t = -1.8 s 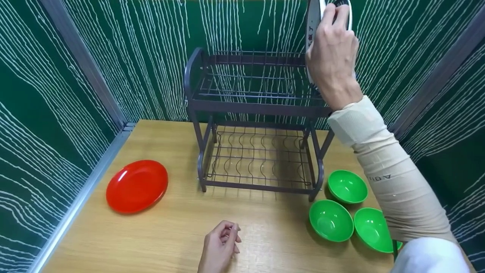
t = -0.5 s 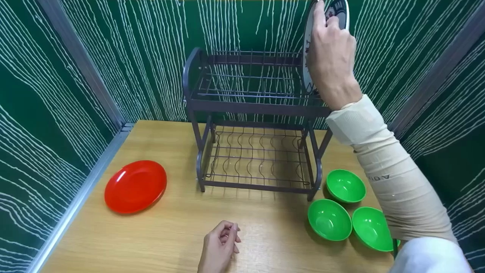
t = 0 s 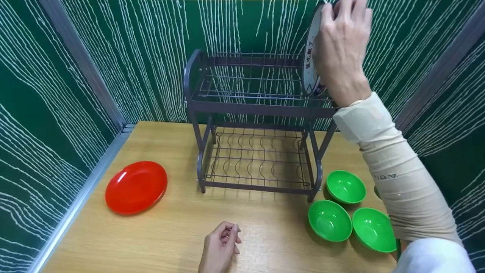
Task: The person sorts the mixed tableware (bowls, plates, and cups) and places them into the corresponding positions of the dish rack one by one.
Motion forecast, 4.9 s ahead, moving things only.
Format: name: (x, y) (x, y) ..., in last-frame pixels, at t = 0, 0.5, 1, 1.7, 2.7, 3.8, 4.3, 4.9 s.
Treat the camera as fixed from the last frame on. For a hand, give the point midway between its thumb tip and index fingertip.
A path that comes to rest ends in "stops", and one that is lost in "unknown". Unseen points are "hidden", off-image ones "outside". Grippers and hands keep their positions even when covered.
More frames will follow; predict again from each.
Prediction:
left hand: (249, 228) (249, 227) (249, 228) (249, 228) (243, 223) (226, 212) (211, 207) (185, 197)
right hand: (338, 12) (337, 10) (330, 14) (330, 34) (320, 71) (322, 123) (321, 151) (320, 178)

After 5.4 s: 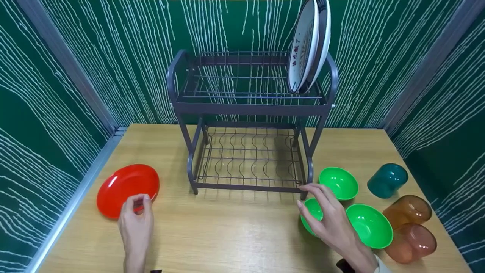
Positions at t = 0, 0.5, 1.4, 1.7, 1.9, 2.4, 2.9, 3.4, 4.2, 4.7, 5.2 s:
left hand: (156, 194) (137, 193) (112, 195) (109, 198) (110, 199) (111, 200) (110, 203) (113, 210) (106, 204) (105, 200) (104, 198)
right hand: (308, 195) (303, 207) (291, 222) (290, 225) (288, 226) (287, 226) (285, 229) (285, 229) stops

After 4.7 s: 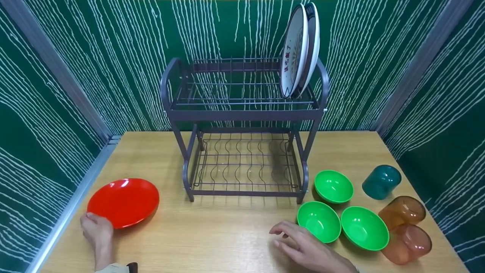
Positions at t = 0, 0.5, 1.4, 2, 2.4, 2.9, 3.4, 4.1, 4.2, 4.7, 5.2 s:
red plate: (124, 203) (124, 203) (130, 207) (139, 209) (150, 212) (169, 214) (187, 216) (211, 224) (214, 226) (225, 231) (231, 231)
left hand: (99, 210) (98, 209) (105, 216) (113, 214) (123, 214) (138, 206) (158, 203) (183, 204) (187, 204) (201, 206) (207, 208)
right hand: (281, 237) (281, 237) (281, 237) (280, 236) (280, 237) (278, 234) (270, 231) (264, 228) (264, 227) (264, 223) (266, 219)

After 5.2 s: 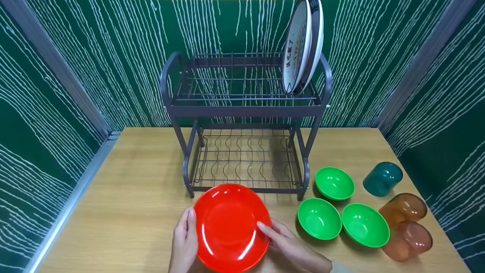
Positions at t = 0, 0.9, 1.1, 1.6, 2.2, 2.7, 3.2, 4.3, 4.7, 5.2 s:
red plate: (231, 227) (240, 226) (243, 226) (254, 213) (264, 199) (276, 182) (286, 170) (320, 122) (330, 103) (335, 76)
left hand: (207, 204) (212, 206) (213, 207) (217, 210) (224, 214) (226, 217) (229, 218) (230, 221) stops
right hand: (267, 216) (276, 208) (278, 205) (291, 193) (302, 183) (315, 171) (329, 159) (372, 116) (383, 99) (389, 71)

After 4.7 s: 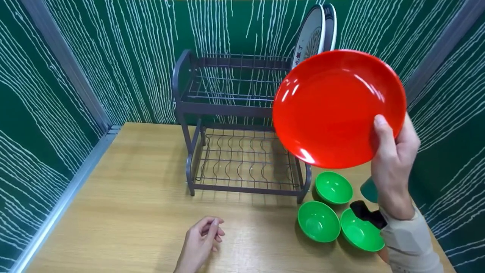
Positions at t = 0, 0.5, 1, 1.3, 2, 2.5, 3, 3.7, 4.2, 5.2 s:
red plate: (339, 108) (347, 82) (350, 57) (349, 43) (346, 23) (331, 16) (313, 15) (303, 19) (297, 23) (292, 34)
right hand: (391, 107) (399, 81) (400, 53) (399, 39) (396, 13) outside outside outside outside (313, 11)

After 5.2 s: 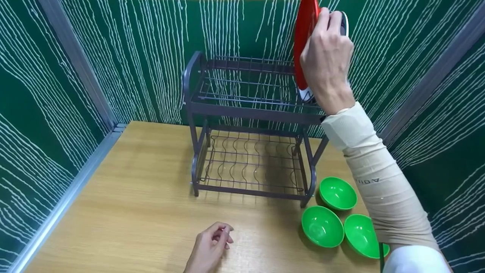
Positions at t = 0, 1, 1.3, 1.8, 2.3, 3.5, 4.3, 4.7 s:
red plate: (304, 39) (300, 54) (299, 55) (299, 56) (301, 57) (305, 59) (310, 57) (310, 57)
right hand: (326, 17) (323, 33) (324, 31) (324, 28) (330, 19) (326, 19) (336, 43) (341, 60)

